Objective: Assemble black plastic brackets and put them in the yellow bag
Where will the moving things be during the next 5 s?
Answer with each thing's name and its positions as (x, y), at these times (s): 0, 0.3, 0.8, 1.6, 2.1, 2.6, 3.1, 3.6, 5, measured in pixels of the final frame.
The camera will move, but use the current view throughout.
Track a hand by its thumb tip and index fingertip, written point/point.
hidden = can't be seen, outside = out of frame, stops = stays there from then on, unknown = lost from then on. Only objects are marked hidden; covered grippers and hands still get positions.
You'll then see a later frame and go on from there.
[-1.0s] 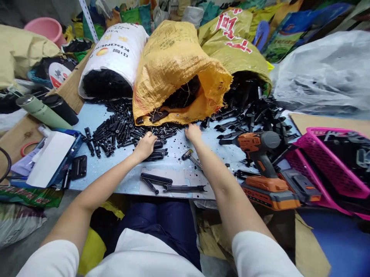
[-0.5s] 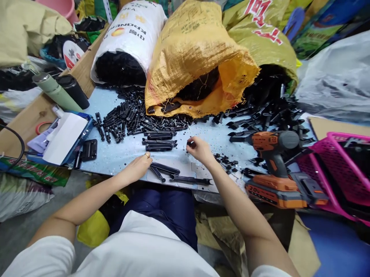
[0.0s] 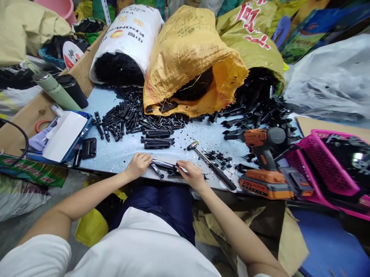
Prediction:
black plastic bracket: (164, 165) (168, 168) (170, 170) (158, 160) (155, 148) stops
black plastic bracket: hidden hidden hidden hidden hidden (173, 169) (182, 159) (176, 161) (168, 168)
left hand: (150, 163)/(153, 160) (164, 173)/(166, 162) (171, 171)/(164, 167) (168, 173)/(169, 157) (131, 115)/(130, 114) (153, 154)/(151, 147) (164, 157)/(167, 152) (169, 163)/(172, 155) (167, 170)/(176, 166)
right hand: (179, 168)/(176, 165) (178, 173)/(173, 168) (182, 178)/(191, 177) (166, 130)/(163, 124) (165, 109)/(163, 107) (176, 172)/(168, 166) (178, 159)/(183, 153) (173, 165)/(171, 152) unknown

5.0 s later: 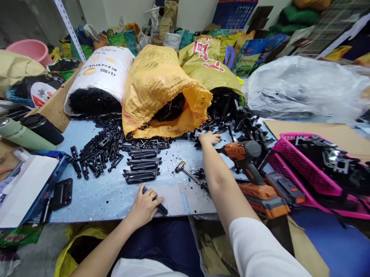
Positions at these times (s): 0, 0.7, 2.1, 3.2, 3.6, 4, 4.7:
black plastic bracket: (156, 202) (142, 204) (141, 204) (155, 203) stops
black forked plastic strip: hidden (185, 158) (163, 206) (181, 210) (181, 210) hidden hidden
left hand: (155, 205)/(165, 198) (159, 201)/(156, 185) (164, 220)/(158, 203) (171, 161)/(173, 160) (170, 169)/(172, 167) (137, 195)/(139, 187) (139, 201)/(143, 194)

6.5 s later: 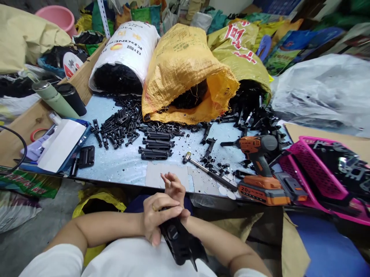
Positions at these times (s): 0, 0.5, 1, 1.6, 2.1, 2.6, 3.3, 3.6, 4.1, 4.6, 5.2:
black plastic bracket: (179, 239) (157, 160) (153, 165) stops
black plastic bracket: hidden hidden (180, 111) (173, 178) (177, 173) (172, 175) (159, 176) (162, 177) (155, 180) (159, 177) (166, 179)
black forked plastic strip: (209, 148) (209, 148) (209, 148) (209, 148) (209, 148) (209, 148) (208, 142) (181, 179) (174, 187) (183, 191) (192, 191)
left hand: (157, 244)/(178, 211) (161, 170)/(163, 161) (136, 138)/(135, 137) (154, 169)/(155, 162) (170, 181)/(173, 170) (168, 178)/(171, 168) (155, 179)/(153, 169) (165, 180)/(167, 176) (171, 192)/(169, 178) (188, 180)/(189, 167) (191, 145)/(190, 143)
right hand: (187, 209)/(169, 186) (178, 110)/(183, 107) (182, 114)/(184, 116) (175, 184)/(172, 173) (177, 181)/(173, 166) (170, 182)/(171, 165) (205, 151)/(212, 148) (188, 183)/(189, 177) (181, 191)/(183, 187) (185, 191)/(186, 187) (212, 158)/(210, 156)

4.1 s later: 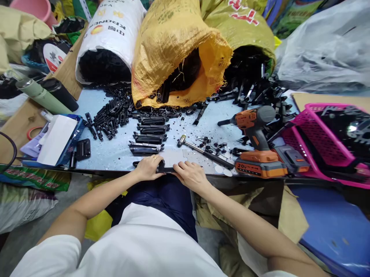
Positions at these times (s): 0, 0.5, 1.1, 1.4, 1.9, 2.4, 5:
orange and black cordless driver: (258, 139) (258, 139) (258, 139) (258, 139) (258, 139) (258, 139) (173, 101)
black plastic bracket: (150, 165) (154, 161) (161, 163) (160, 162) (161, 163) (160, 163) hidden
black forked plastic strip: (168, 169) (178, 172) (185, 171) (185, 171) hidden hidden hidden
left hand: (165, 174)/(163, 162) (181, 161)/(181, 149) (184, 127)/(183, 125) (143, 155)/(143, 150) (144, 161)/(148, 156) (145, 161)/(149, 158) (167, 131)/(160, 122)
right hand: (174, 172)/(176, 169) (179, 172)/(181, 168) (207, 138)/(205, 136) (193, 142)/(192, 140) (172, 159)/(176, 161) (170, 162)/(175, 165) (157, 109)/(158, 107)

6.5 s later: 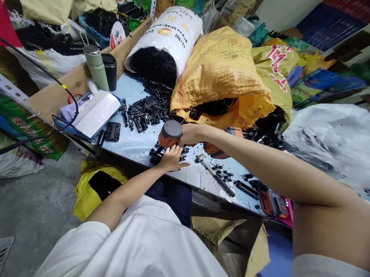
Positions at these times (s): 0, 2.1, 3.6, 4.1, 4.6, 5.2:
orange and black cordless driver: (195, 137) (227, 141) hidden (267, 182) stops
bunch of black plastic brackets: (162, 154) (162, 154) (162, 154) (162, 154) (176, 146) (161, 174)
left hand: (190, 164)/(182, 147) (177, 168)/(177, 151) (176, 167)/(178, 151) (164, 160)/(161, 155) (156, 160)/(155, 156) (152, 174)/(153, 172)
right hand: (181, 146)/(181, 144) (212, 146)/(209, 140) unknown

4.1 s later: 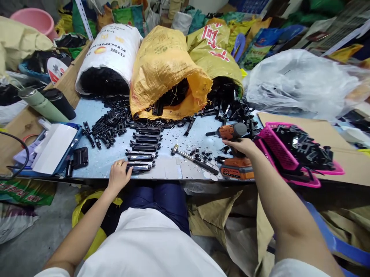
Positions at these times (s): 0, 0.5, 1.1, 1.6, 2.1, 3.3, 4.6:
black plastic bracket: hidden hidden hidden hidden hidden (162, 107) (163, 157)
bunch of black plastic brackets: (144, 149) (142, 150) (135, 181) (87, 222) (86, 221) hidden hidden
left hand: (133, 167)/(131, 163) (123, 171)/(123, 167) (122, 186)/(127, 183) (74, 222)/(88, 214) (86, 207)/(82, 206) unknown
right hand: (222, 148)/(226, 148) (153, 134)/(149, 131) (134, 170)/(134, 158) (88, 222)/(92, 205) (95, 210)/(96, 201) (160, 111)/(164, 110) (160, 165)/(155, 153)

